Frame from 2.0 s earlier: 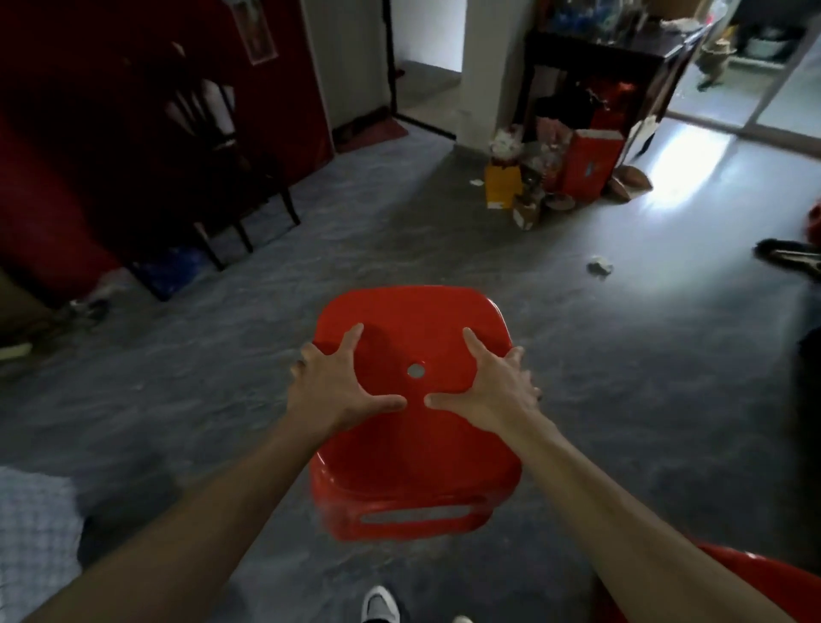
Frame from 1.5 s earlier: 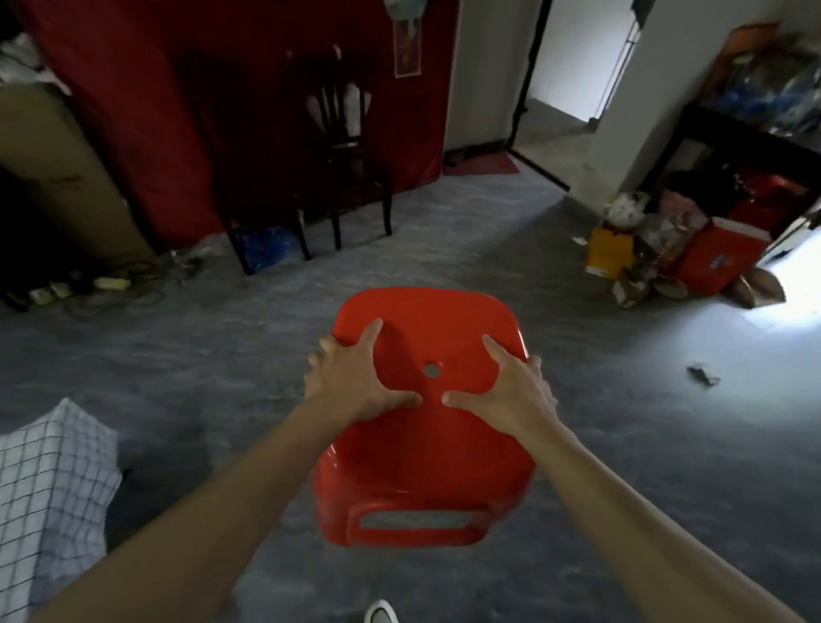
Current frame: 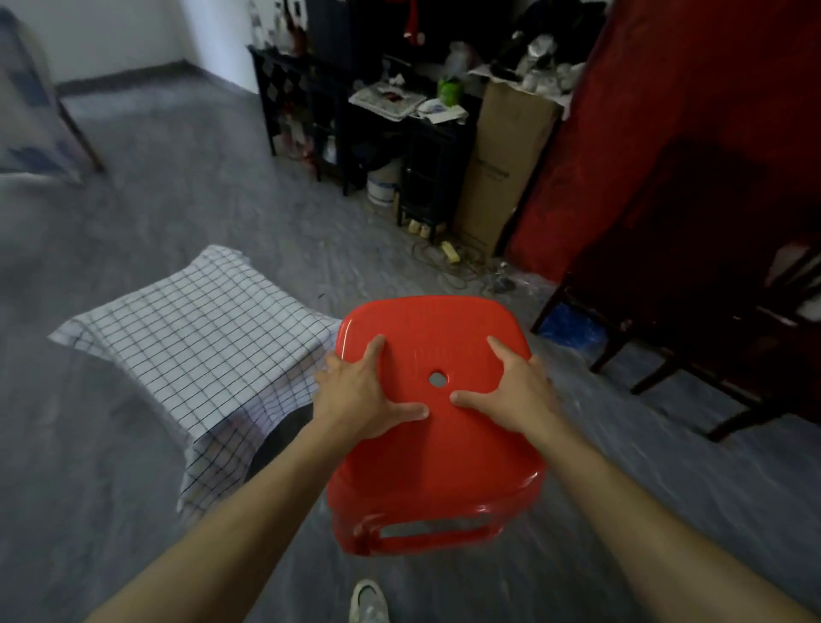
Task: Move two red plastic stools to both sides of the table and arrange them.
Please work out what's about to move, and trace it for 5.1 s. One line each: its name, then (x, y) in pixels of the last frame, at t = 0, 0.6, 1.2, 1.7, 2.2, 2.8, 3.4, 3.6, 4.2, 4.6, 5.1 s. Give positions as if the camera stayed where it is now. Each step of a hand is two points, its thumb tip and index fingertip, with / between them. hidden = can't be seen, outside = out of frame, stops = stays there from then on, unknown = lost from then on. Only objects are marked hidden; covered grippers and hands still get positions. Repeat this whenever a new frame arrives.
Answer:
red plastic stool: (436, 411) (379, 363) (378, 351) (357, 384) (345, 416) (348, 414) (344, 411) (343, 412) (346, 419) stops
left hand: (431, 412)/(379, 333) (377, 341)/(312, 304) (382, 322)/(318, 314) (355, 369)/(301, 365) (339, 410)/(295, 399) (346, 417)/(302, 409) (340, 411)/(300, 405) (337, 415)/(299, 405) (322, 389)/(281, 386) (344, 372)/(290, 374) (355, 561)/outside
right hand: (447, 397)/(495, 333) (386, 333)/(406, 280) (387, 318)/(382, 274) (364, 360)/(357, 321) (355, 398)/(349, 359) (355, 396)/(345, 363) (351, 392)/(343, 360) (351, 393)/(343, 359) (342, 378)/(330, 341) (353, 353)/(322, 304) (367, 514)/(289, 463)

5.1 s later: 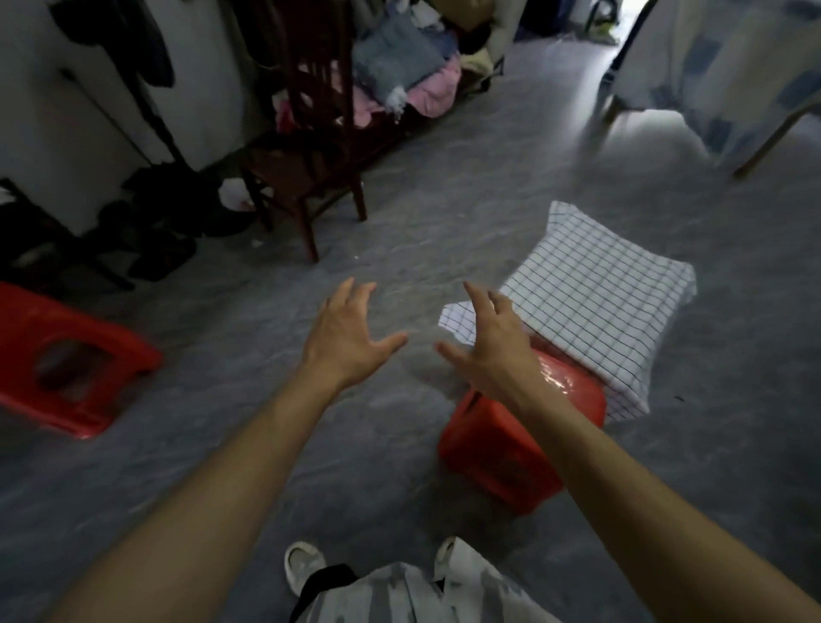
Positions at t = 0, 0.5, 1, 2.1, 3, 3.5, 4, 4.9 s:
red plastic stool: (64, 360) (64, 360) (64, 360) (64, 360) (64, 360) (61, 356) (64, 358) (51, 311)
left hand: (406, 334)/(368, 282) (152, 333)/(113, 289) (26, 279)/outside outside outside outside outside outside
right hand: (435, 342)/(469, 279) (165, 336)/(198, 268) (17, 260)/(41, 207) outside outside outside outside outside

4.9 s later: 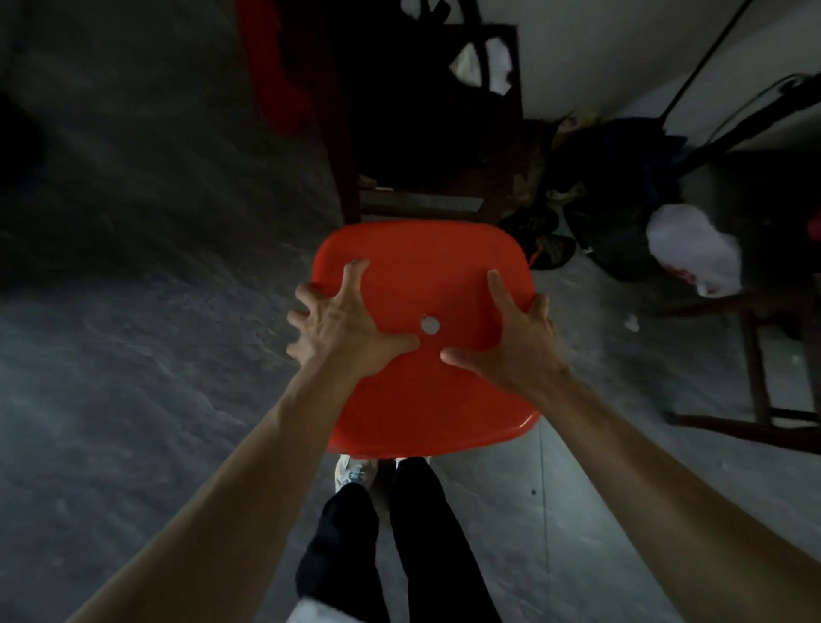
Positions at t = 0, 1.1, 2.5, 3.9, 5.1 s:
red plastic stool: (428, 334) outside outside outside outside
left hand: (422, 341)/(365, 259) outside outside outside outside

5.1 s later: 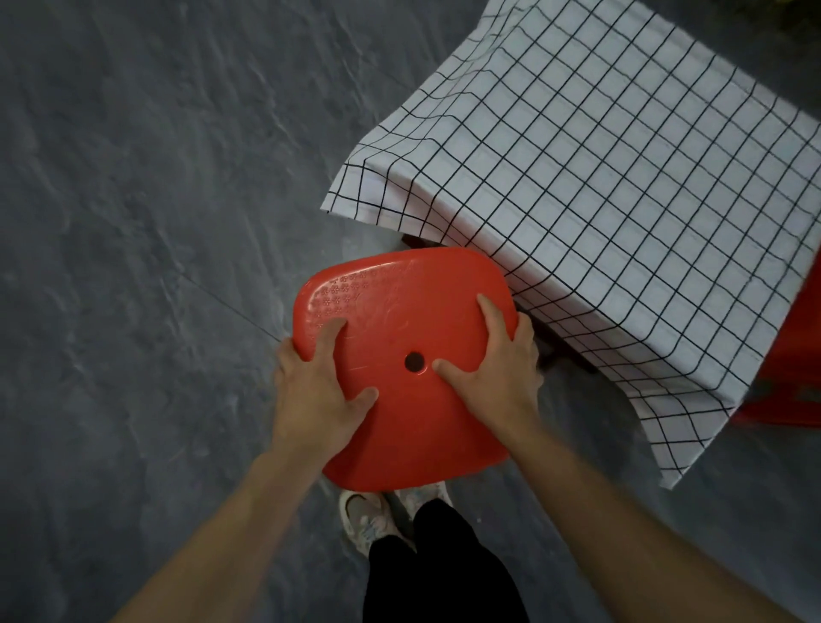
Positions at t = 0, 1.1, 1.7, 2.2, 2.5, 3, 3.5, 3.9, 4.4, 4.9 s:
red plastic stool: (412, 367) (394, 366) (409, 370) (422, 379) (441, 385) (454, 397) (448, 395) (437, 425) (432, 435) (429, 443)
left hand: (377, 386)/(340, 314) (389, 366)/(424, 267) (381, 370)/(454, 264) (382, 383)/(444, 270) (397, 404)/(424, 282) (426, 397)/(454, 305) (443, 403)/(468, 297) (427, 440)/(451, 332) (422, 453)/(445, 347) (417, 462)/(442, 356)
right hand: (433, 358)/(485, 290) (430, 421)/(524, 372) (416, 416)/(513, 404) (433, 402)/(533, 394) (468, 392)/(563, 358) (496, 412)/(577, 385) (477, 425)/(582, 401) (464, 463)/(572, 437) (456, 479)/(567, 454) (452, 488)/(562, 463)

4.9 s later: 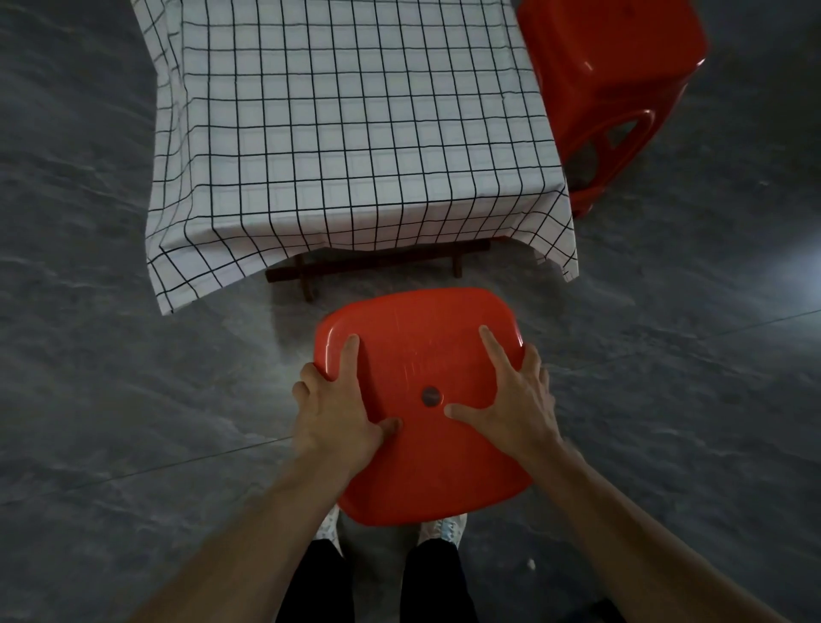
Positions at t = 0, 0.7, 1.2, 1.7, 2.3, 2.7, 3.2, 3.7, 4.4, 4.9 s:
red plastic stool: (430, 403) (644, 144) stops
left hand: (403, 417)/(349, 331) (436, 344)/(402, 218) unknown
right hand: (441, 410)/(491, 322) (538, 377)/(627, 281) unknown

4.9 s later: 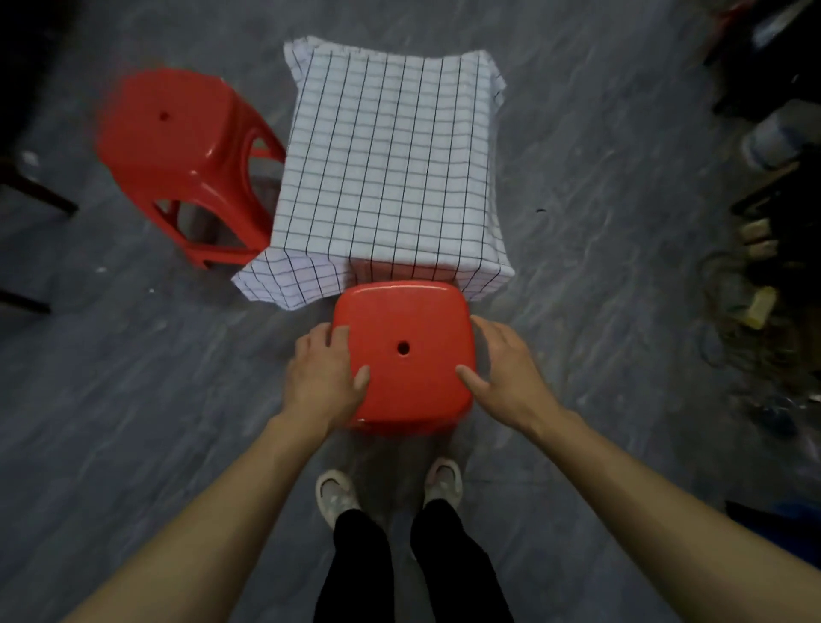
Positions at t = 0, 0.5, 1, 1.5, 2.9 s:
red plastic stool: (403, 355) (406, 356) (405, 361) (374, 370) (373, 402)
left hand: (369, 367)/(343, 327) (377, 363)/(353, 321) (379, 368)/(346, 311) (335, 379)/(313, 311) (344, 403)/(322, 338)
right hand: (456, 364)/(475, 313) (431, 370)/(451, 323) (418, 374)/(446, 322) (378, 392)/(411, 340) (377, 414)/(412, 359)

